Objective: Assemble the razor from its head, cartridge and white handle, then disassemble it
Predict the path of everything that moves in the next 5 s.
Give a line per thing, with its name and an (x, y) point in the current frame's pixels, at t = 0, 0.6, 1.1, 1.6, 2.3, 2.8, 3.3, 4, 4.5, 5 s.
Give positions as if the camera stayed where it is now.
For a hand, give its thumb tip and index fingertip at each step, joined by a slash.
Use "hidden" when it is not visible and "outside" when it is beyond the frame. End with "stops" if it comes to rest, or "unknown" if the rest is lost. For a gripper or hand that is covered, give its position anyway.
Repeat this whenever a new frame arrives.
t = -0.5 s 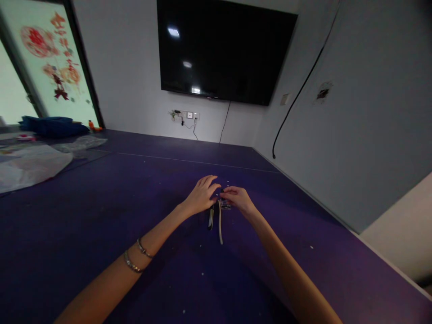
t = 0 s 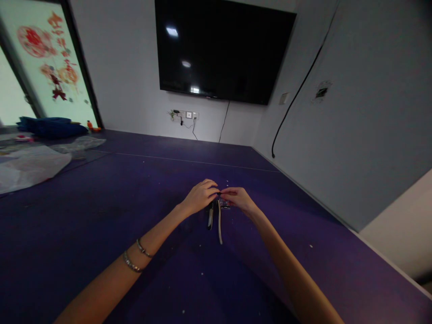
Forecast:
black and silver razor: (210, 217) (210, 217) (210, 217) (210, 217) (210, 217) (210, 217) (210, 217) (209, 208) (215, 198) (235, 207)
small black razor head: (219, 193) (218, 193) (221, 195) (225, 203) stops
left hand: (216, 195)/(220, 193) (214, 194)/(216, 193) (217, 200)/(219, 195) (224, 207)/(225, 195) (223, 207)/(226, 198) (222, 208)/(226, 197) (219, 196)/(220, 194) (216, 222)/(211, 220) (215, 208)/(210, 212) (228, 219)/(220, 224)
right hand: (221, 197)/(220, 194) (224, 194)/(223, 192) (226, 195)/(226, 194) (229, 200)/(228, 199) (229, 202)/(227, 201) (230, 202)/(227, 202) (240, 201)/(238, 196) (239, 202)/(237, 197) (225, 200)/(224, 196) (233, 204)/(232, 202)

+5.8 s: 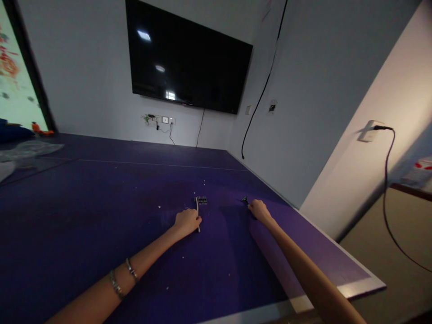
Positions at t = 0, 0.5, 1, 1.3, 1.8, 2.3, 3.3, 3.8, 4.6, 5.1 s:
long white handle: (198, 213) (200, 207) (218, 198) (237, 199) (261, 206) (260, 211) (256, 208) (251, 206) stops
small black razor head: (203, 199) (203, 199) (203, 199) (203, 199) (203, 199) (205, 200) (227, 209) (264, 205) (261, 205) (259, 205)
small razor blade cartridge: (203, 203) (203, 203) (203, 203) (203, 203) (203, 203) (205, 203) (227, 212) (265, 207) stops
left hand: (199, 217)/(196, 221) (200, 211)/(198, 215) (219, 209)/(213, 212) (217, 204)/(212, 210) (202, 204)/(200, 198) (202, 206)/(203, 198) (226, 216)/(226, 200) (208, 212)/(209, 204) (189, 212)/(188, 206) (152, 211)/(150, 205)
right hand: (250, 208)/(249, 210) (231, 202)/(229, 202) (216, 203)/(216, 204) (238, 196)/(238, 199) (260, 204)/(263, 208) (259, 207)/(259, 211) (231, 217)/(225, 204) (271, 210)/(263, 205) (257, 205)/(251, 198) (223, 210)/(223, 204)

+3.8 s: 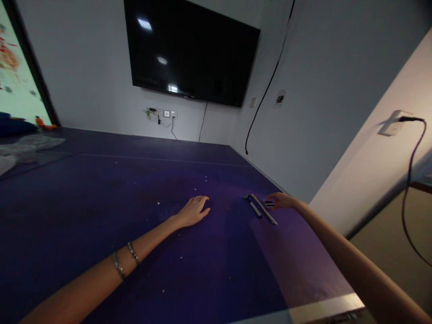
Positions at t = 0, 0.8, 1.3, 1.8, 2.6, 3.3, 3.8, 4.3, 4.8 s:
black and silver razor: (254, 206) (254, 206) (254, 206) (254, 206) (254, 206) (254, 206) (253, 205) (252, 206) (241, 197)
left hand: (209, 209)/(210, 201) (190, 209)/(189, 202) (152, 207)/(149, 201) (149, 209)/(148, 200) unknown
right hand: (275, 208)/(267, 202) (260, 203)/(255, 195) (225, 207)/(225, 201) (224, 210)/(224, 205) (225, 211)/(223, 204) (254, 203)/(251, 199) (257, 210)/(256, 209) (258, 213)/(255, 213) (246, 202)/(243, 203)

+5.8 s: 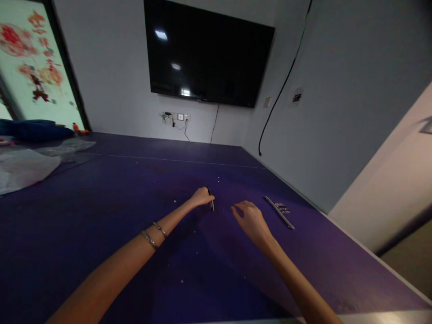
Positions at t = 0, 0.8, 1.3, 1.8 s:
black and silver razor: (212, 202) (201, 200) stops
left hand: (212, 198)/(209, 204) (204, 201)/(198, 202) (204, 204)/(199, 208) (203, 203)/(199, 209)
right hand: (234, 208)/(232, 208) (280, 214)/(277, 214) (283, 217)/(286, 220) unknown

